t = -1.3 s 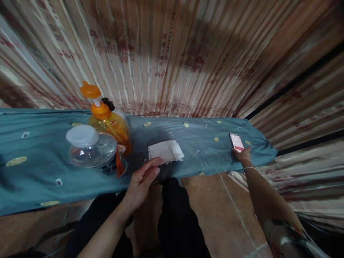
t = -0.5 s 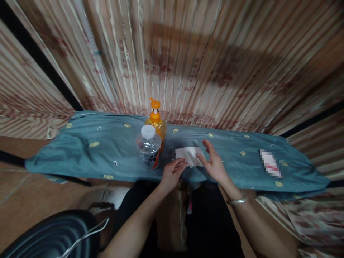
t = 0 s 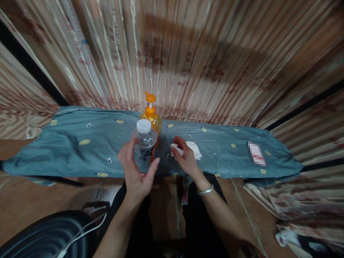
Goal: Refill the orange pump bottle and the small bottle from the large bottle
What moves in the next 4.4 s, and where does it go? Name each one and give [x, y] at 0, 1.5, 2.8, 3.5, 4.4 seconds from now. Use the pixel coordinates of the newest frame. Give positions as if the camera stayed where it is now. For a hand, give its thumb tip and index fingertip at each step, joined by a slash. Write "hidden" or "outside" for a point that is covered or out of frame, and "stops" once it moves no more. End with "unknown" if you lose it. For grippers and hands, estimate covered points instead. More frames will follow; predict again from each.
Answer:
left hand: [158, 157]/[137, 139] [161, 149]/[137, 134] [160, 151]/[135, 136] [154, 154]/[128, 133] [159, 150]/[137, 135]
right hand: [171, 148]/[173, 137] [176, 152]/[177, 143] [164, 151]/[165, 140] [178, 149]/[177, 141] [132, 130]/[144, 126]

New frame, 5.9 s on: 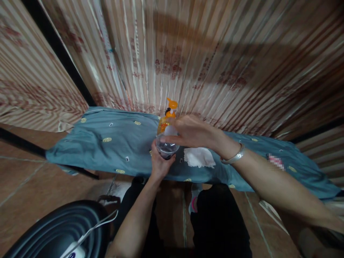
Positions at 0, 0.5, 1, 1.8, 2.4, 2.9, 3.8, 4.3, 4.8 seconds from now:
white bottle cap: [170, 130] [170, 129] [171, 127] hidden hidden [250, 167] stops
orange translucent bottle: [163, 125] [163, 125] [163, 125] [163, 125] [163, 125] [163, 125] [175, 127] [195, 145] [198, 156]
orange pump head with tube: [171, 111] [171, 111] [171, 111] [171, 111] [171, 111] [171, 111] [180, 111] [209, 121] [211, 142]
right hand: [164, 137]/[167, 130] [168, 135]/[172, 132] [170, 134]/[168, 131] unknown

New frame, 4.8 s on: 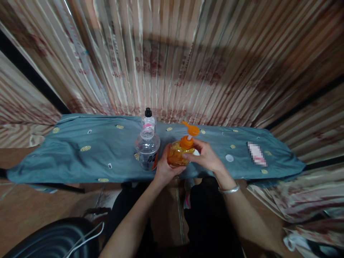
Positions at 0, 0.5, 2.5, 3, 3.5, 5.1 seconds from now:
orange pump head with tube: [189, 138] [187, 136] [184, 135] [185, 136] [197, 125] [278, 57]
left hand: [185, 167]/[170, 144] [185, 166]/[174, 151] stops
right hand: [181, 155]/[180, 143] [180, 146]/[180, 142] [180, 145]/[178, 135] [180, 147]/[181, 136] [195, 134]/[192, 127] [278, 61]/[270, 60]

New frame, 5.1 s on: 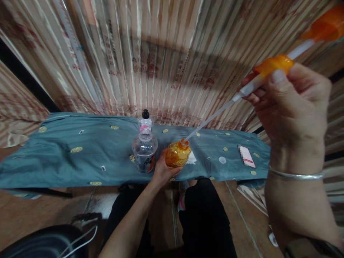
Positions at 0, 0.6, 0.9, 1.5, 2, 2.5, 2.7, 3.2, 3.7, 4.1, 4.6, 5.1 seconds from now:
large clear plastic bottle: [145, 151] [145, 151] [145, 151] [145, 151] [145, 151] [145, 151] [145, 151] [145, 151] [144, 149] [146, 148] [160, 142] [151, 145]
orange translucent bottle: [177, 154] [177, 154] [179, 154] [179, 154] [178, 155] [197, 146] [195, 140] [189, 142] [195, 140] stops
orange pump head with tube: [271, 70] [331, 66] [228, 113] [205, 142] stops
left hand: [182, 168]/[171, 150] [182, 167]/[171, 151] [181, 168]/[170, 151] [181, 169]/[169, 152] [182, 170]/[167, 150] [179, 176]/[167, 152] [178, 173]/[176, 161] [144, 165]/[135, 154] [154, 163]/[135, 148] [140, 158]/[132, 151] [139, 154]/[149, 151] [133, 156]/[140, 152]
right hand: [273, 74]/[265, 73] [322, 74]/[327, 71] [219, 117]/[223, 111] [209, 143]/[202, 142] [186, 170]/[186, 146] [188, 155]/[192, 147] [189, 143]/[195, 138] [182, 143]/[191, 140] [160, 161]/[177, 134] [138, 157]/[151, 137] [154, 147]/[167, 127] [198, 139]/[211, 125]

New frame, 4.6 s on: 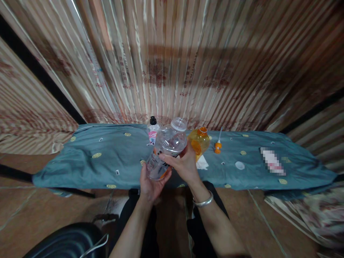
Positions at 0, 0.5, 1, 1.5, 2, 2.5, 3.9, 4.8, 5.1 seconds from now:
large clear plastic bottle: [167, 148] [159, 150] [159, 152] [160, 153] [161, 154] stops
orange translucent bottle: [198, 141] [198, 141] [194, 145] [192, 143] [192, 144] [192, 144] [194, 146] stops
left hand: [147, 159]/[157, 156] [142, 161]/[150, 157] [142, 162]/[149, 158] [142, 162]/[148, 159] [143, 163]/[146, 159] [144, 163]/[146, 159] [144, 166]/[141, 158] [146, 175]/[138, 159] [148, 174]/[138, 159]
right hand: [158, 153]/[172, 133] [206, 143]/[221, 128] [187, 153]/[193, 144] [184, 153]/[193, 143] [183, 154]/[193, 142] [184, 154]/[194, 142] [184, 154]/[194, 143] stops

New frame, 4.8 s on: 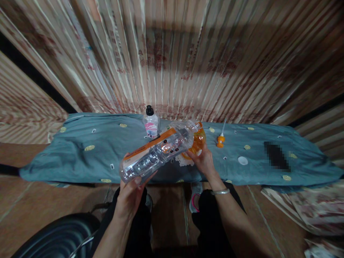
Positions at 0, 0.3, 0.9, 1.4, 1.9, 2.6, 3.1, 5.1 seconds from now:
large clear plastic bottle: [158, 151] [158, 151] [158, 152] [157, 153] [157, 154] [154, 156] [152, 158] [152, 160]
left hand: [139, 175]/[131, 155] [141, 174]/[130, 155] [141, 174]/[131, 155] [142, 175]/[130, 157] [142, 179]/[134, 160] [141, 180]/[128, 155] [136, 183]/[121, 158] [152, 186]/[120, 157]

